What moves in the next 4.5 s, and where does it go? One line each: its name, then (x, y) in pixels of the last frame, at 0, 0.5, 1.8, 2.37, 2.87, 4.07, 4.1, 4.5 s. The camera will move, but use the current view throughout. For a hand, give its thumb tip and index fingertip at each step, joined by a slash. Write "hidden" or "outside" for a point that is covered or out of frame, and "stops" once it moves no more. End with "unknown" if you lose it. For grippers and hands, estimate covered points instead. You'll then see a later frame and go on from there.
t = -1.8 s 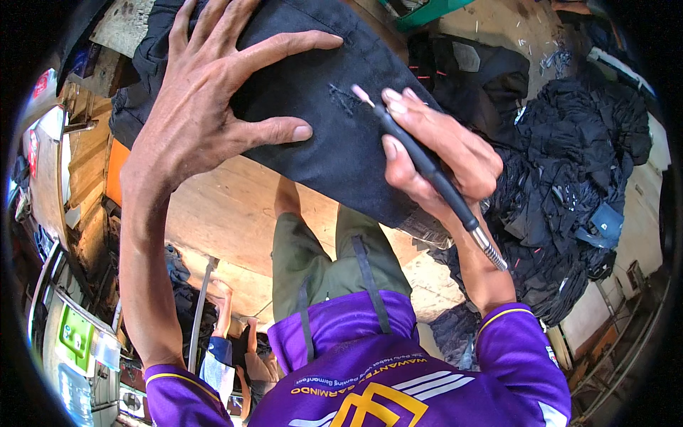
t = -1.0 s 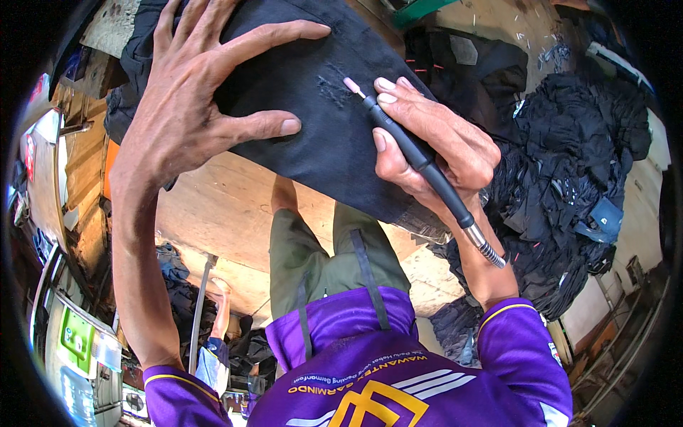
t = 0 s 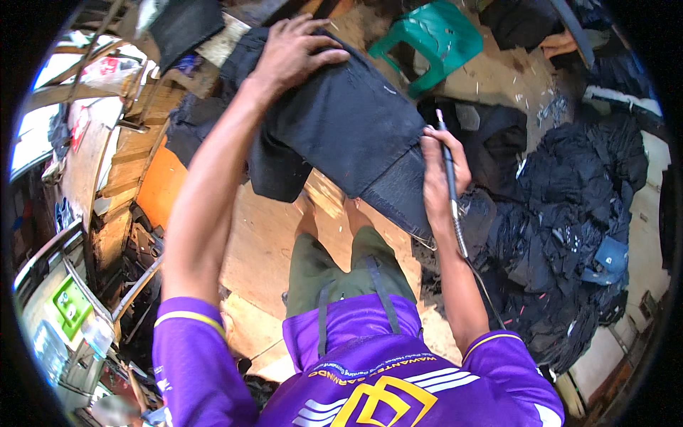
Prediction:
black rotary grinder handpiece with pink tip: (449, 171) (446, 148) (409, 235) (412, 230) (416, 226) (418, 235) (417, 235) (415, 229)
black denim shorts: (320, 112) (312, 121) (333, 162) (339, 164) (340, 164) (335, 162) (335, 162) (337, 157)
left hand: (339, 56)/(335, 39) (364, 191)/(354, 173) (355, 201)/(349, 195) (354, 201)/(348, 194) (354, 201)/(347, 196) (355, 194)/(347, 189) stops
right hand: (424, 136)/(431, 130) (408, 133)/(417, 129) (388, 216)/(388, 205) (394, 211)/(395, 199) (402, 207)/(402, 193) (405, 217)/(404, 202) (401, 220)/(399, 206) (399, 216)/(397, 200)

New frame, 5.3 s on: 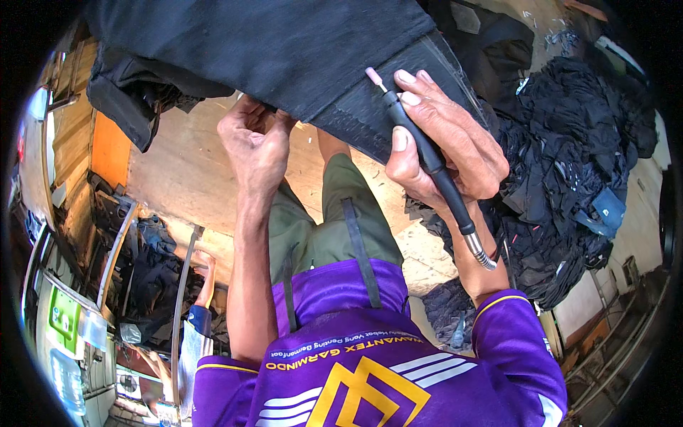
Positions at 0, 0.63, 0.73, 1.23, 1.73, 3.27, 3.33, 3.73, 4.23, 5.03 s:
black rotary grinder handpiece with pink tip: (431, 160) (448, 149) (450, 147) (444, 154) (427, 169) (488, 159) (484, 151) (500, 155) (545, 162) (396, 145)
black denim shorts: (265, 45) (262, 45) (262, 45) (262, 48) (264, 51) outside outside (278, 11) (403, 78) (270, 9)
left hand: (292, 100)/(285, 93) (291, 102)/(287, 94) (291, 102)/(287, 94) (293, 103)/(286, 93) (297, 101)/(287, 90) (123, 5)/(124, 3) (124, 31)/(132, 23) (148, 35)/(118, 11) outside outside
right hand: (399, 121)/(404, 96) (417, 109)/(428, 80) (419, 107)/(431, 78) (420, 117)/(425, 81) (393, 134)/(391, 105) (429, 57)/(483, 51) (445, 79)/(498, 77) (481, 106)/(495, 104) (528, 123)/(549, 120) (339, 76)/(381, 64)

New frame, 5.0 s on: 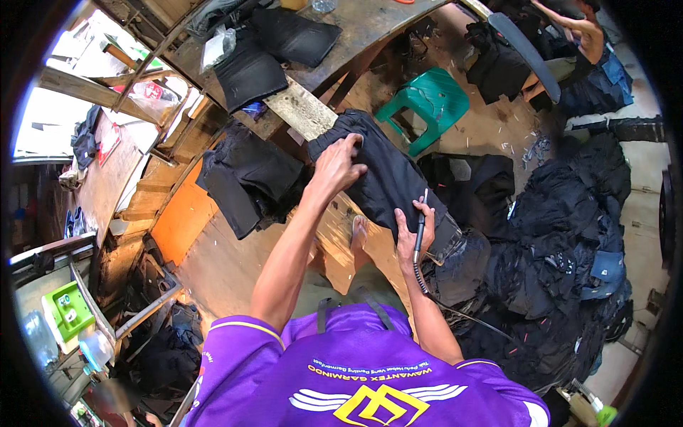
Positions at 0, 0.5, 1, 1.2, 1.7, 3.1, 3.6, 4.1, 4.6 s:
black rotary grinder handpiece with pink tip: (419, 233) (386, 196) (384, 202) (384, 202) (385, 199) (387, 187) (387, 186) (387, 190) (384, 197)
black denim shorts: (382, 184) (370, 165) (368, 166) (369, 167) (369, 168) (368, 164) (367, 162) (365, 166) (364, 169)
left hand: (366, 168)/(359, 140) (353, 187)/(329, 150) (350, 189)/(323, 149) (350, 189)/(324, 151) stops
right hand: (401, 210)/(413, 206) (370, 188)/(369, 176) (367, 197)/(363, 184) (366, 196)/(363, 183) (368, 195)/(366, 181) (373, 185)/(374, 169) (373, 180)/(374, 166) (374, 185)/(373, 171) (369, 191)/(368, 179)

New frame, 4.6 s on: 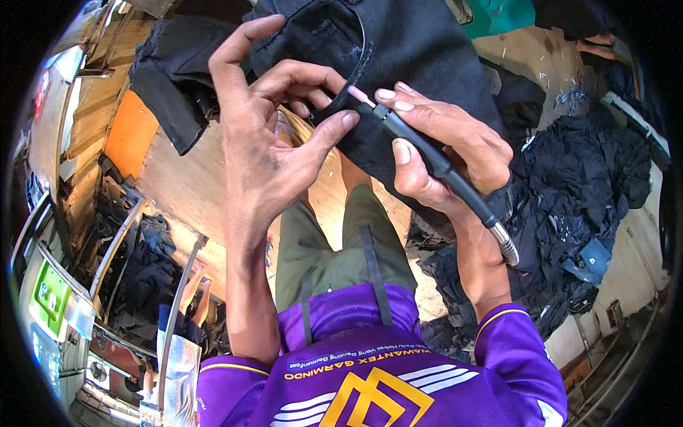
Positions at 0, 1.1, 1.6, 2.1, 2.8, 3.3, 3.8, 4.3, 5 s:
black rotary grinder handpiece with pink tip: (440, 165) (469, 199) (448, 181) (443, 192) (439, 197) (445, 209) (451, 205) (456, 219) (451, 230)
black denim shorts: (395, 73) (434, 100) (400, 51) (387, 64) (393, 87) (402, 100) (401, 104) (399, 107) (400, 115)
left hand: (353, 118)/(279, 24) (380, 80)/(336, 17) outside (379, 144)/(383, 82) (379, 145)/(378, 64) (382, 147)/(376, 63) unknown
right hand: (402, 135)/(405, 104) (441, 168)/(473, 155) (420, 137)/(430, 112) (418, 159)/(426, 136) (412, 167)/(416, 144) (419, 183)/(426, 161) (426, 175)/(432, 154) (431, 192)/(439, 172) (428, 206)/(435, 188)

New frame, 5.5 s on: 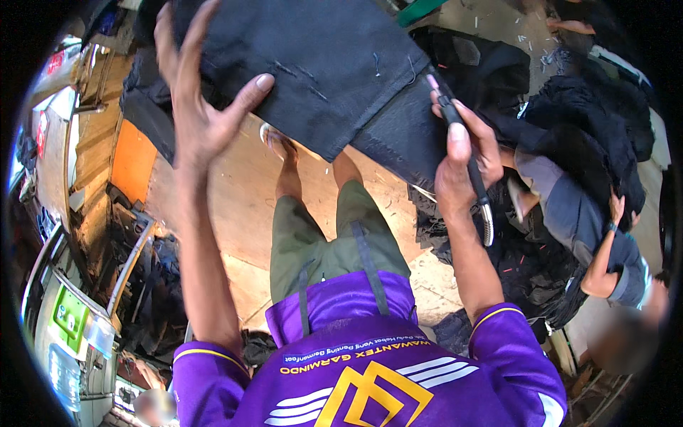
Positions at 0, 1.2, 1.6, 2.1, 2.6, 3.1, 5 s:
black rotary grinder handpiece with pink tip: (463, 149) (418, 194) (419, 189) (424, 180) (429, 176) (412, 193) (430, 189)
black denim shorts: (293, 59) (299, 79) (304, 85) stops
left hand: (292, 75)/outside (346, 144)/(315, 120) (347, 144)/(316, 120) (345, 147)/(315, 121) (344, 148)/(314, 122) (339, 150)/(318, 129) (326, 136)/(318, 124)
right hand: (456, 122)/(458, 93) (390, 175)/(387, 156) (394, 170)/(393, 151) (402, 160)/(403, 140) (406, 155)/(408, 135) (388, 178)/(384, 155) (408, 167)/(407, 146)

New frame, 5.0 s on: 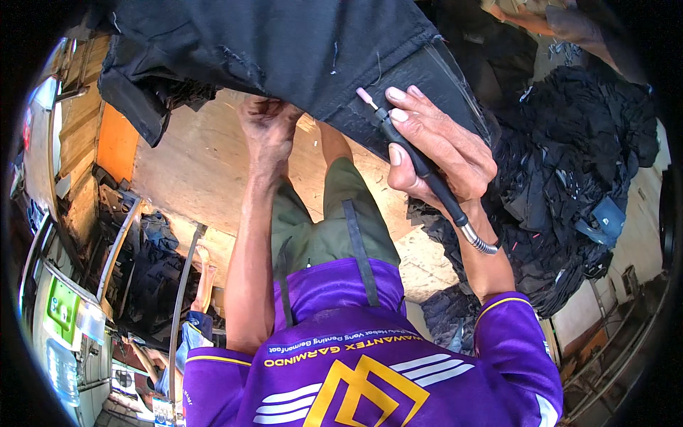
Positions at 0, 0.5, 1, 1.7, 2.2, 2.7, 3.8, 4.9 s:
black rotary grinder handpiece with pink tip: (422, 167) (436, 94) (418, 109) (430, 150) (411, 161) (416, 157) (429, 143) (431, 142)
black denim shorts: (280, 48) (274, 30) outside (263, 17) (281, 47) (279, 43) (276, 41) (273, 42)
left hand: (301, 100)/(292, 86) (301, 89)/(294, 78) (310, 75)/(306, 81) (299, 86)/(297, 87) (290, 99)/(291, 85) (293, 93)/(291, 79) (296, 89)/(287, 83) (294, 92)/(286, 77)
right hand: (394, 137)/(394, 111) (385, 72)/(406, 53) (410, 71)/(415, 69) (407, 117)/(411, 86) (385, 139)/(378, 109) (393, 134)/(386, 104) (408, 119)/(411, 87) (411, 118)/(415, 85)

